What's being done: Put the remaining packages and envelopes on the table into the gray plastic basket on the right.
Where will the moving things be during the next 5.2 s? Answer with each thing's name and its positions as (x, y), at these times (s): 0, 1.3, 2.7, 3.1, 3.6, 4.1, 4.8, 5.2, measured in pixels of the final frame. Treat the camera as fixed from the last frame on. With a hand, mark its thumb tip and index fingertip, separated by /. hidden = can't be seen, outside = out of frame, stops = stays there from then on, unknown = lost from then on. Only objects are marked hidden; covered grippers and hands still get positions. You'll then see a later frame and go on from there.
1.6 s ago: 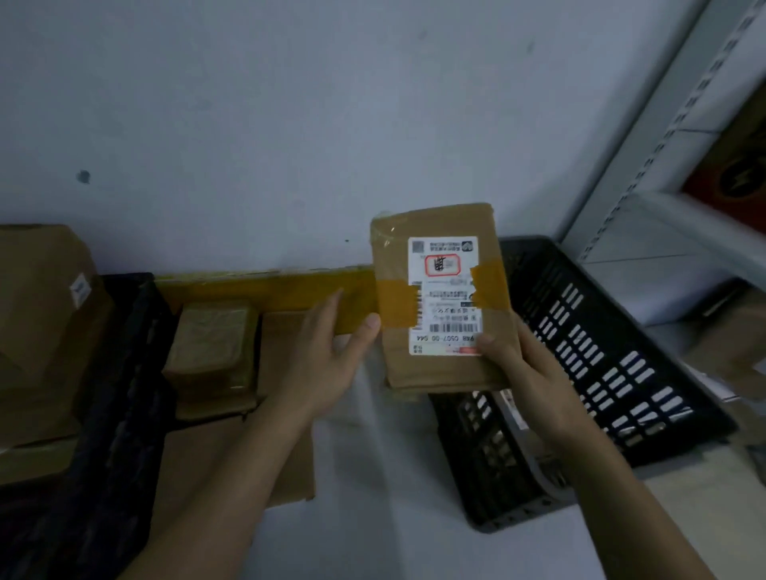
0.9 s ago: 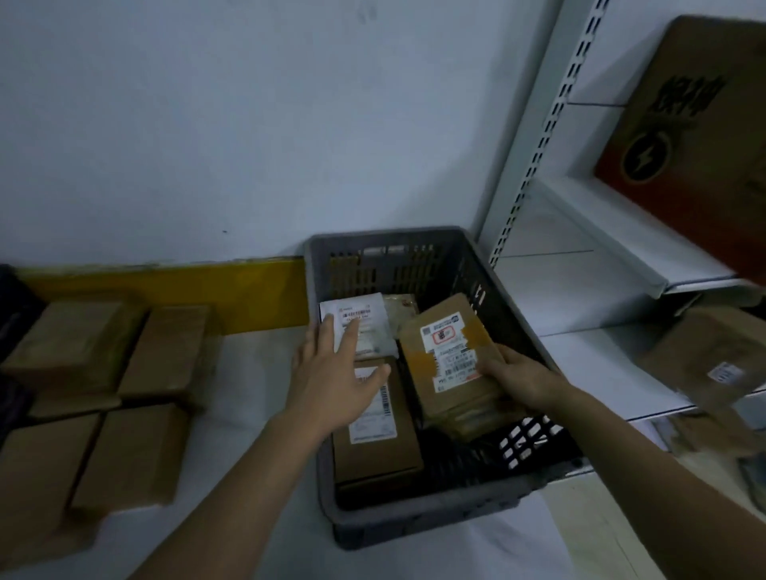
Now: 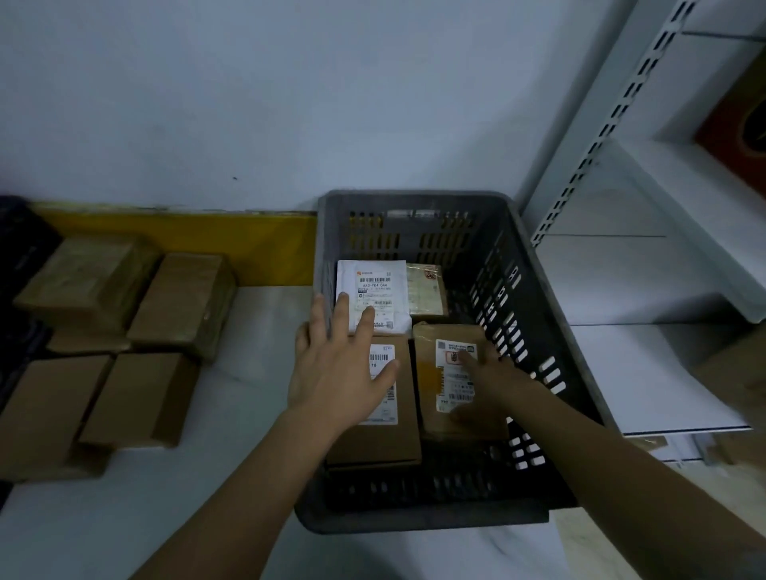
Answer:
small cardboard box with blue-and-white label: (141, 398) hidden (144, 392) (129, 367) (82, 339) (77, 329) (379, 282) (475, 268)
left hand: (397, 358)/(368, 306) (151, 389)/(124, 337) (116, 416)/(124, 403) (108, 372)/(120, 353) (61, 332)/(95, 317) (56, 318)/(63, 272) (278, 305)/(264, 243) (380, 326)/(353, 275)
right hand: (448, 418)/(462, 348) (210, 348)/(258, 289) (134, 416)/(192, 386) (99, 398)/(174, 356) (51, 377)/(140, 331) (31, 390)/(134, 321) (330, 333)/(429, 280) (444, 295)/(500, 260)

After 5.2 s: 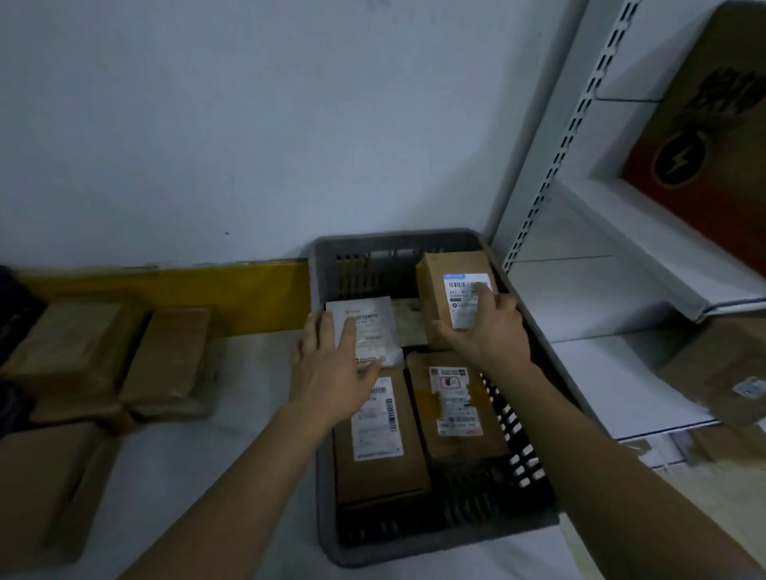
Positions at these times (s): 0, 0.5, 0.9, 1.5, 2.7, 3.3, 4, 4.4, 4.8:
small cardboard box with blue-and-white label: (458, 297) (426, 303) (424, 302) (417, 304) stops
long tape-wrapped box with red-stamped label: (174, 360) (174, 360) (174, 360) (174, 360) (174, 360) (191, 348) (196, 339) (183, 347) (247, 319)
left hand: (379, 358)/(348, 313) (373, 356)/(342, 316) (372, 358)/(341, 317) (334, 333)/(298, 298) (200, 404)/(166, 374) (205, 376)/(157, 354) (158, 362)/(131, 335) (161, 363)/(125, 323) (178, 319)/(175, 284)
right hand: (434, 323)/(479, 287) (403, 317)/(435, 293) (399, 319)/(431, 291) (379, 296)/(408, 261) (210, 403)/(243, 369) (239, 392)/(272, 374) (153, 408)/(230, 342) (120, 430)/(207, 353) (158, 399)/(263, 313)

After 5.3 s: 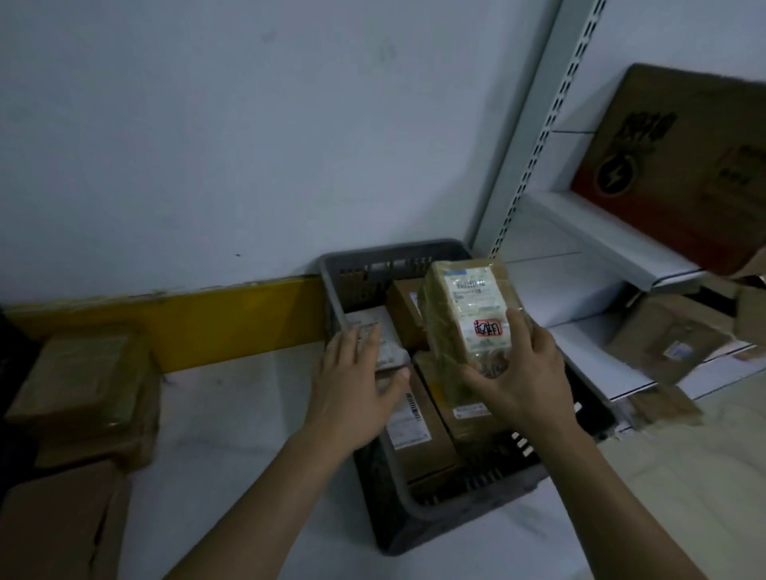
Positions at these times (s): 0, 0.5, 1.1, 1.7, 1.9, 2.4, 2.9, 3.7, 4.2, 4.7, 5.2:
long tape-wrapped box with red-stamped label: (473, 325) (471, 361) (469, 358) (478, 364) stops
cardboard box with white label and blue scribble: (62, 524) (62, 524) (62, 524) (62, 524) (62, 524) (52, 534) (73, 529) (101, 451) (115, 422) (205, 378) (406, 290)
left hand: (404, 368)/(374, 323) (425, 383)/(385, 342) (419, 384)/(379, 345) (211, 457)/(151, 435) (107, 515)/(42, 507) (106, 547)/(46, 524) (137, 550)/(75, 520) (46, 502)/(68, 458) (121, 443)/(59, 405) (160, 386)/(167, 347) (341, 365)/(306, 318)
right hand: (455, 370)/(509, 311) (477, 389)/(496, 347) (472, 382)/(491, 342) (266, 430)/(281, 368) (173, 482)/(202, 406) (110, 508)/(161, 434) (151, 496)/(192, 435) (127, 467)/(155, 432) (62, 525)/(166, 401) (151, 466)/(245, 367) (382, 333)/(429, 283)

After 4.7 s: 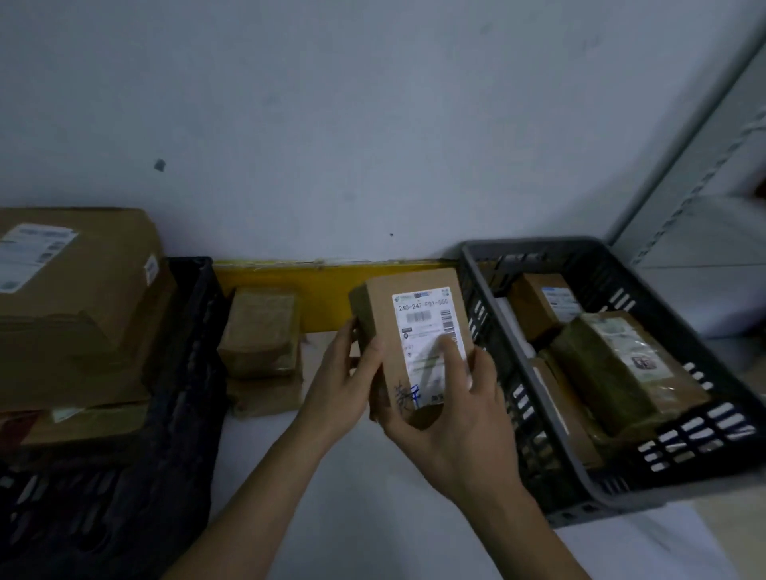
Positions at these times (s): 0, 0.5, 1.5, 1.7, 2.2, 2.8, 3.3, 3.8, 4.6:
cardboard box with white label and blue scribble: (415, 341) (587, 285) (501, 303) (503, 302) (511, 302) stops
short box wrapped in glossy tape: (261, 332) (261, 332) (261, 332) (261, 332) (261, 332) (266, 322) (266, 326) (312, 309) (391, 304)
left hand: (382, 342)/(372, 310) (515, 348)/(475, 300) (521, 352)/(486, 312) (523, 349)/(485, 312) (429, 340)/(386, 310) (305, 348)/(257, 323) (299, 346)/(257, 325) (287, 331)/(290, 322) (368, 318)/(358, 297)
right hand: (379, 407)/(446, 336) (558, 324)/(607, 281) (479, 325)/(503, 298) (489, 319)/(509, 293) (447, 308)/(457, 271) (326, 371)/(349, 333) (333, 373)/(357, 339) (331, 335)/(343, 319) (365, 361)/(419, 305)

